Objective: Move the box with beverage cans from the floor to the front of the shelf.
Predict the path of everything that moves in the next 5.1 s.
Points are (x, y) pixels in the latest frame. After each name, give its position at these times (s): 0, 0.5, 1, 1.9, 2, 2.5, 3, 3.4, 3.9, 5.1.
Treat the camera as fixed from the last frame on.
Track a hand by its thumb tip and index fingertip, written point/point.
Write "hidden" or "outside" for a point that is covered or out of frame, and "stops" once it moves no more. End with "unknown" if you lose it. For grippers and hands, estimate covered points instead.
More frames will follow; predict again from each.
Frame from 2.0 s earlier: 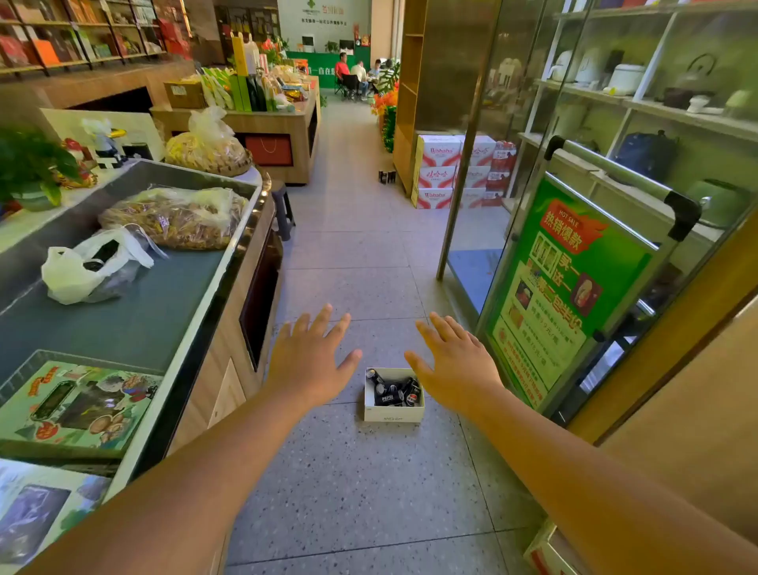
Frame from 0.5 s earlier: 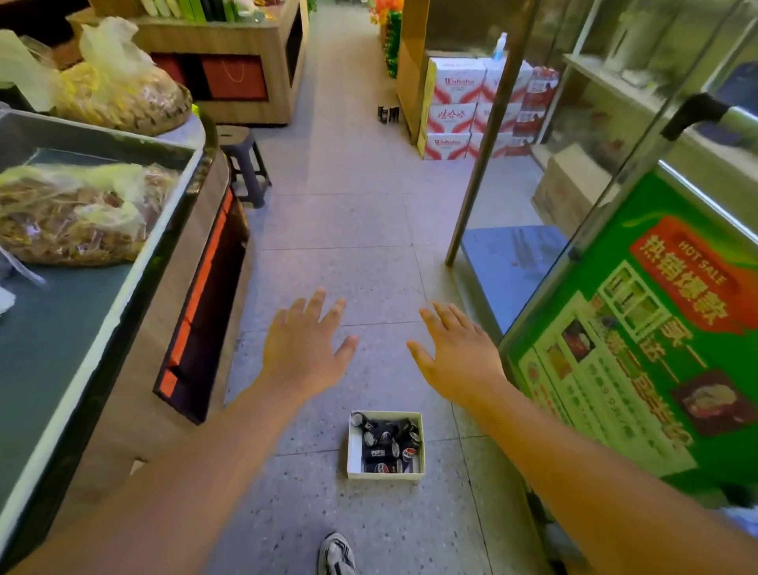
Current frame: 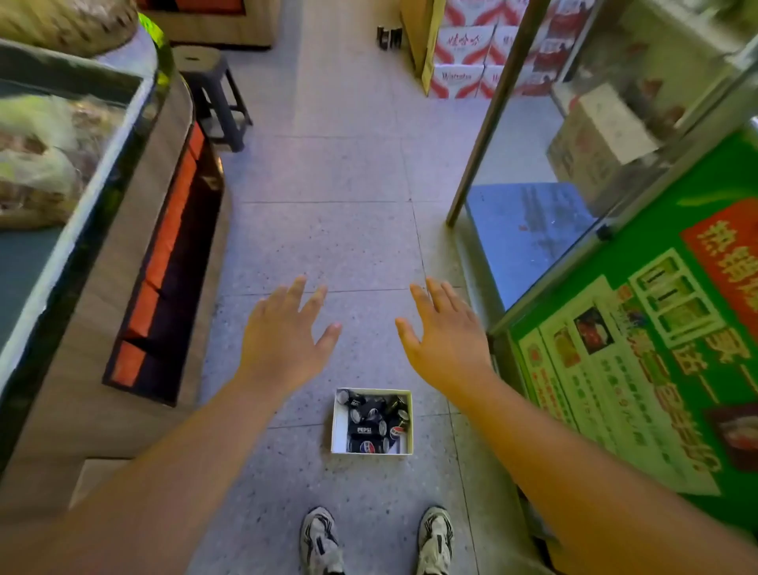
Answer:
white cardboard box: (372, 422) (372, 422) (372, 422) (372, 422) (373, 424) (373, 427) (373, 417) (372, 391) (361, 341) (347, 112)
black Pepsi can: (351, 398) (351, 398) (351, 398) (351, 398) (351, 398) (351, 400) (350, 393) (344, 364) (311, 295) (305, 70)
black Pepsi can: (368, 410) (368, 410) (368, 410) (368, 410) (368, 410) (368, 410) (368, 403) (366, 377) (348, 317) (336, 83)
black Pepsi can: (367, 429) (367, 429) (367, 429) (367, 429) (367, 429) (368, 429) (368, 421) (367, 399) (349, 348) (339, 98)
black Pepsi can: (398, 426) (398, 426) (398, 426) (398, 426) (398, 426) (397, 427) (396, 419) (401, 395) (410, 343) (387, 94)
left hand: (333, 323)/(317, 288) (353, 357)/(338, 332) (350, 382)/(338, 364) (344, 410)/(326, 394) (343, 413)/(327, 398) (338, 415)/(334, 412) (338, 407)/(335, 406) (330, 380)/(329, 382) (285, 319)/(285, 327) (286, 79)/(286, 95)
right hand: (402, 315)/(417, 278) (407, 350)/(417, 323) (392, 379)/(401, 359) (404, 406)/(416, 396) (407, 410)/(412, 402) (409, 413)/(406, 412) (409, 403)/(407, 403) (416, 374)/(415, 372) (434, 306)/(433, 310) (404, 67)/(402, 80)

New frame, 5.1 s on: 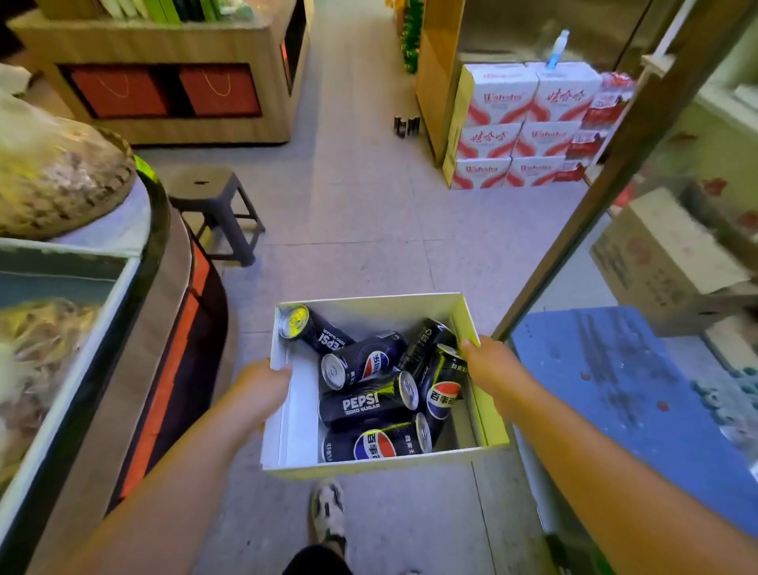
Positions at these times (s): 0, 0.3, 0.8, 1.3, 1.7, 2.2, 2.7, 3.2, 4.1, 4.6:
white cardboard box: (379, 385) (346, 251) (340, 132) (342, 69) (337, 32) (349, 4) outside outside (401, 6) (402, 40)
black Pepsi can: (317, 332) (304, 216) (310, 112) (317, 57) (319, 22) outside outside outside (408, 1) (410, 36)
black Pepsi can: (362, 360) (336, 238) (333, 127) (336, 66) (333, 30) (346, 3) outside outside (405, 6) (407, 41)
black Pepsi can: (368, 400) (333, 256) (332, 131) (335, 66) (330, 28) outside outside outside outside (400, 33)
black Pepsi can: (443, 388) (387, 248) (368, 121) (362, 54) (352, 17) outside outside outside outside (404, 30)
left hand: (289, 362)/(289, 374) (278, 228)/(276, 240) (292, 119)/(290, 128) (304, 62)/(302, 74) (306, 25)/(304, 35) (323, 1)/(323, 6) outside outside outside/(398, 2) (404, 32)/(400, 34)
right hand: (466, 337)/(460, 343) (419, 230)/(415, 242) (394, 123)/(391, 132) (381, 56)/(382, 67) (371, 24)/(373, 34) outside/(380, 6) outside outside (413, 14)/(410, 15) (411, 48)/(410, 52)

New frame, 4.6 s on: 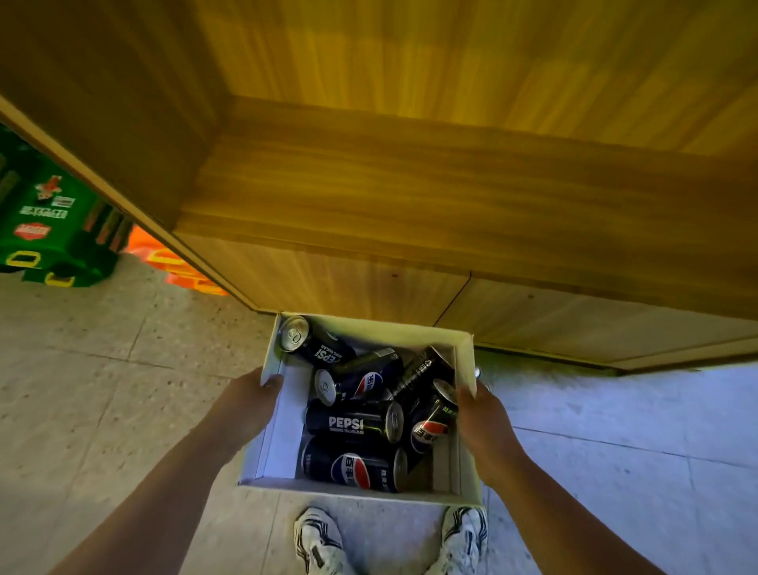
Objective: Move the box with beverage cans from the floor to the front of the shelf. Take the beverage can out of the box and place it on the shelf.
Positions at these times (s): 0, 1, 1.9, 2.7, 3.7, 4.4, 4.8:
white cardboard box: (367, 409) (388, 385) stops
black Pepsi can: (316, 344) (363, 352) (368, 356) (358, 354) (372, 344) outside hidden
black Pepsi can: (358, 378) (385, 370) (386, 370) (384, 365) (406, 352) hidden hidden
black Pepsi can: (354, 421) (384, 389) (385, 390) (385, 390) (385, 390) hidden hidden
black Pepsi can: (430, 423) (418, 392) (416, 386) (416, 386) (416, 386) hidden hidden
left hand: (277, 374)/(279, 396) (346, 366)/(345, 373) (354, 358)/(344, 358) (375, 348)/(354, 353) (382, 352)/(373, 333) (558, 70)/outside unknown
right hand: (464, 384)/(451, 387) (437, 374)/(434, 376) (438, 359)/(440, 355) (388, 375)/(382, 355) (395, 363)/(407, 337) (742, 114)/outside unknown

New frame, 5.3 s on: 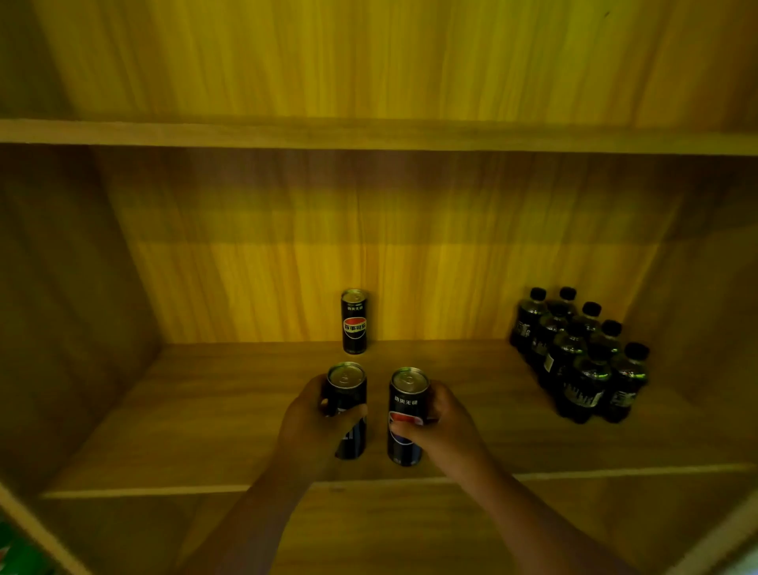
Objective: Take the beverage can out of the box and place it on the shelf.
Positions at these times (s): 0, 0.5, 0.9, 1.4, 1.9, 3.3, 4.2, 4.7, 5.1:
black Pepsi can: (347, 409) (356, 367) (351, 346) (353, 331) (355, 328) (359, 346) hidden hidden hidden
black Pepsi can: (407, 416) (393, 367) (383, 342) (380, 322) (381, 316) (385, 334) hidden hidden hidden
left hand: (366, 409)/(345, 374) (367, 375)/(352, 346) (365, 354)/(348, 331) (365, 337)/(348, 317) (366, 334)/(347, 315) (353, 470)/(331, 424) outside outside outside
right hand: (390, 430)/(407, 387) (378, 383)/(392, 352) (371, 354)/(385, 328) (369, 332)/(382, 311) (371, 325)/(384, 307) (388, 464)/(394, 419) outside outside outside

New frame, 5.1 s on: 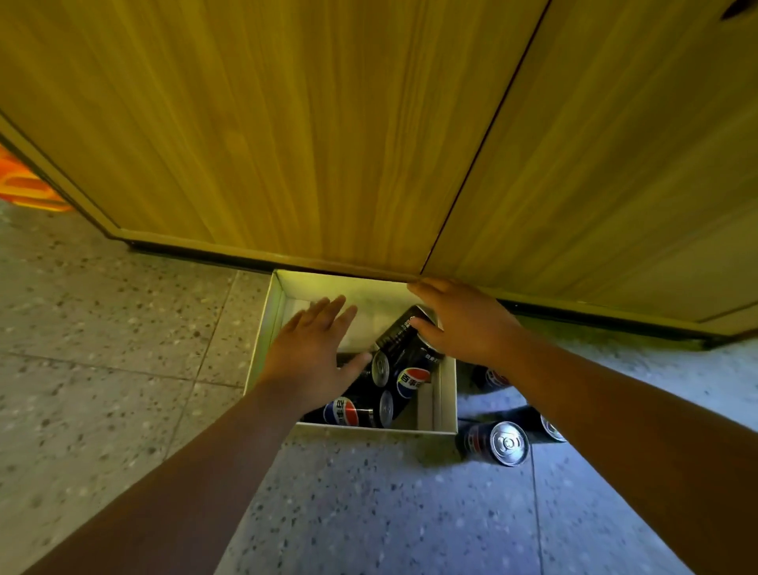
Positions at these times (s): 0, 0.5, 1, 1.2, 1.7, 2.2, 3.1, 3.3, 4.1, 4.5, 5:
black Pepsi can: (359, 370) (359, 370) (357, 366) (357, 366) (350, 359) (322, 348) (348, 322) (360, 309) hidden hidden hidden
black Pepsi can: (413, 373) (413, 373) (414, 372) (408, 375) (394, 376) (386, 371) (420, 355) (420, 328) hidden hidden hidden
left hand: (369, 352)/(352, 301) (366, 376)/(360, 322) (354, 388)/(371, 334) (355, 385)/(372, 340) (349, 381)/(354, 336) (341, 367)/(329, 326) (368, 346)/(357, 300) (379, 330)/(367, 281) unknown
right hand: (413, 316)/(410, 278) (437, 355)/(420, 308) (429, 373)/(412, 318) (419, 377)/(409, 328) (391, 393)/(382, 343) (370, 389)/(377, 350) (402, 360)/(423, 327) (401, 339)/(422, 304) unknown

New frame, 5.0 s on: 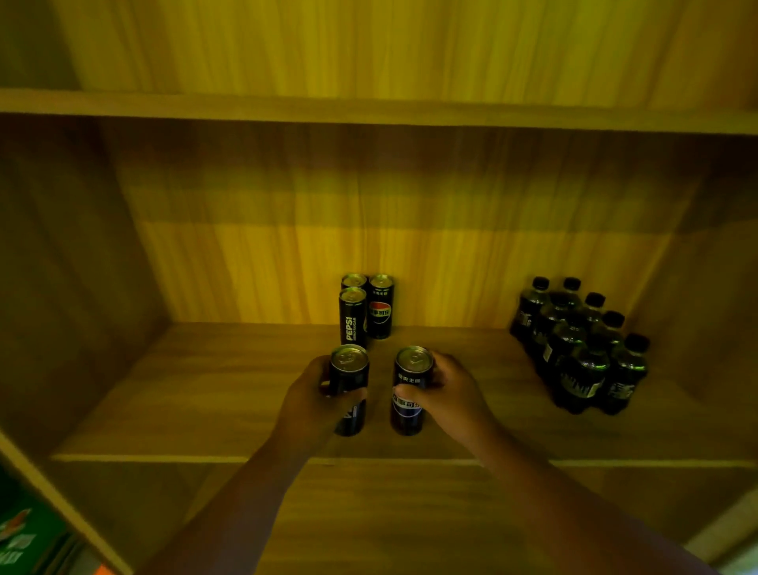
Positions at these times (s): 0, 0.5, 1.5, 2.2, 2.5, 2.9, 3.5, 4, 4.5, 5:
black Pepsi can: (348, 390) (347, 357) (352, 335) (352, 338) (352, 338) (352, 338) (352, 338) hidden hidden hidden
black Pepsi can: (411, 390) (398, 347) (382, 320) (381, 321) (381, 321) (381, 321) (381, 321) hidden hidden hidden
left hand: (366, 391)/(346, 357) (361, 360)/(344, 332) (364, 337)/(348, 316) (345, 369)/(328, 339) (343, 390)/(330, 353) (366, 468)/(334, 419) outside/(319, 516) outside outside outside
right hand: (395, 391)/(410, 354) (386, 345)/(399, 319) (371, 316)/(387, 295) (378, 357)/(397, 335) (382, 384)/(399, 350) (400, 466)/(408, 416) outside/(394, 523) outside outside outside

